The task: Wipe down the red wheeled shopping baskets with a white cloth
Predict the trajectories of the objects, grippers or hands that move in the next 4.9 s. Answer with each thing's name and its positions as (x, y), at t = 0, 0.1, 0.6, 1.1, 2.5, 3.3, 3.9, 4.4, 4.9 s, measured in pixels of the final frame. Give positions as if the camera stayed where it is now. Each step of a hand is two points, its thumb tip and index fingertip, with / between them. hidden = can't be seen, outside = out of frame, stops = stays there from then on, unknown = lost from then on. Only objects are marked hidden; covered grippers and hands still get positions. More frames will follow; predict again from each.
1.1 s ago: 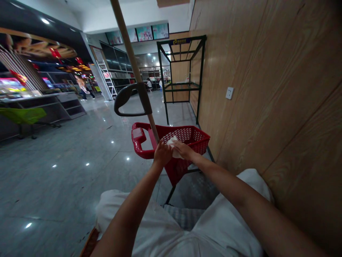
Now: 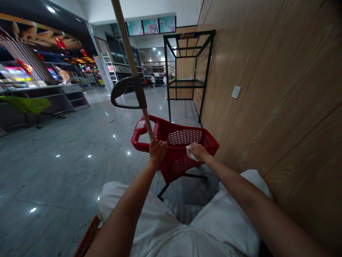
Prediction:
red wheeled shopping basket with flag pole: (179, 148) (178, 148) (179, 148) (178, 148) (173, 145) (165, 143) (167, 141) (168, 142) (170, 141)
white cloth: (191, 153) (177, 153) (187, 153) (192, 154) (206, 160) (183, 166) (185, 159) (189, 158) (191, 160)
left hand: (166, 142)/(166, 148) (167, 142)/(167, 148) (168, 143)/(168, 147) (165, 143)/(166, 148) (176, 146)/(174, 148) (173, 155)/(175, 149) (175, 158)/(175, 153) stops
right hand: (188, 149)/(188, 148) (176, 148)/(175, 145) (185, 145)/(185, 148) (190, 151)/(189, 150) (207, 157)/(204, 155) (183, 166)/(180, 164) (186, 159)/(182, 157) (190, 158)/(187, 155) (190, 159)/(187, 156)

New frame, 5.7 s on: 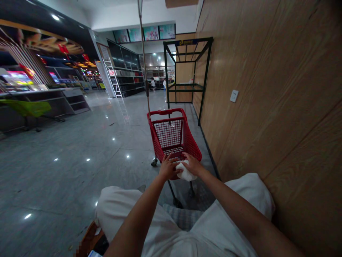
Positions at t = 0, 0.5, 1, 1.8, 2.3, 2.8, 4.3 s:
white cloth: (184, 171) (187, 172) (188, 170) (190, 170) (197, 169) (178, 167) (198, 170)
left hand: (181, 171)/(181, 163) (181, 171)/(180, 165) (179, 177)/(179, 166) (183, 173)/(180, 170) (182, 174)/(179, 170) (174, 165)/(175, 166) (181, 174)/(177, 171)
right hand: (181, 162)/(180, 155) (179, 154)/(182, 158) (188, 170)/(186, 164) (187, 169)/(188, 166) (196, 167)/(196, 164) (176, 168)/(176, 165) (195, 166)/(196, 164)

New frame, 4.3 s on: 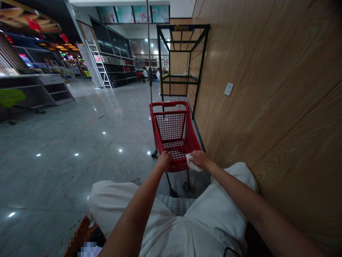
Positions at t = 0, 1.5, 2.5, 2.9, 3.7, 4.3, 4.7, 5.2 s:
red wheeled shopping basket with flag pole: (173, 136) (183, 136) (183, 141) (183, 142) (185, 144) (186, 144) (187, 144) (185, 142)
white cloth: (192, 162) (182, 149) (188, 148) (187, 149) (199, 150) (189, 154) (190, 152) (198, 149)
left hand: (175, 166)/(171, 163) (181, 153)/(180, 152) (169, 155)/(166, 148) (166, 156)/(164, 149) (165, 157)/(166, 151) (167, 159)/(166, 150) (171, 161)/(168, 149) (166, 157)/(164, 147)
right hand: (189, 158)/(190, 157) (183, 150)/(179, 147) (189, 144)/(189, 144) (188, 144)/(187, 144) (197, 143)/(200, 143) (186, 149)/(188, 148) (188, 147)/(191, 146) (195, 143)/(196, 142)

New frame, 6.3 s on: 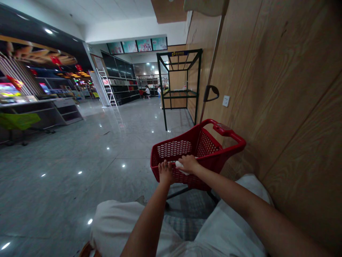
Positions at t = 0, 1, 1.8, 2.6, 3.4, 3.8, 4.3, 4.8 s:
red wheeled shopping basket with flag pole: (191, 156) (192, 155) (192, 156) (185, 154) (177, 150) (173, 147) (166, 142) (164, 135)
white cloth: (181, 166) (182, 168) (176, 168) (211, 155) (209, 144) (198, 137) (184, 133) (177, 127)
left hand: (173, 176)/(170, 163) (169, 170)/(171, 164) (173, 173)/(172, 163) (173, 160)/(173, 150) (216, 158)/(210, 152) (193, 154)/(191, 151) (190, 140)/(184, 133) (183, 138)/(176, 132)
right hand: (177, 167)/(181, 162) (181, 166)/(183, 163) (175, 167)/(177, 163) (207, 156)/(208, 148) (212, 142)/(205, 140) (204, 138)/(196, 134) (187, 135)/(182, 133) (182, 131)/(178, 130)

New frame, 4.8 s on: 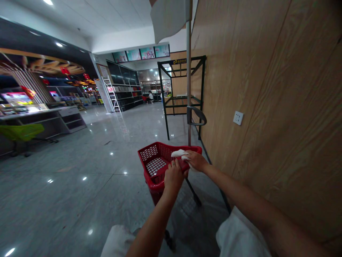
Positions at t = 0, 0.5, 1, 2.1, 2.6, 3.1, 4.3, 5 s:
red wheeled shopping basket with flag pole: (163, 166) (165, 160) (168, 156) (167, 159) (167, 165) (168, 168) (177, 175) (178, 175)
white cloth: (180, 154) (186, 153) (187, 153) (173, 170) (161, 166) (171, 180) (184, 184) (201, 183)
left hand: (187, 170)/(178, 161) (172, 162)/(169, 155) (158, 156)/(159, 151) (168, 167)/(167, 161) (155, 177)/(156, 167) (167, 173)/(167, 165) (160, 178)/(160, 180) (175, 178)/(174, 181)
right hand: (185, 159)/(181, 158) (184, 152)/(183, 153) (190, 156)/(185, 154) (169, 163)/(163, 161) (160, 164)/(159, 157) (164, 171)/(163, 171) (181, 181)/(180, 179) (198, 182)/(198, 177)

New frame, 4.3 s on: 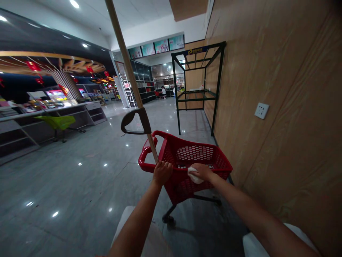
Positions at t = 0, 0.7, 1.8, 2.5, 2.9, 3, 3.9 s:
red wheeled shopping basket with flag pole: (187, 166) (188, 166) (188, 183) stops
white cloth: (194, 176) (212, 176) hidden (212, 209) (207, 207) (196, 203) (212, 214)
left hand: (171, 167)/(170, 169) (185, 168)/(184, 172) (183, 186)/(181, 185) (189, 195)/(186, 190) (191, 194)/(187, 188) (191, 196)/(188, 190) (192, 199)/(189, 193)
right hand: (191, 173)/(191, 170) (208, 175)/(209, 170) unknown

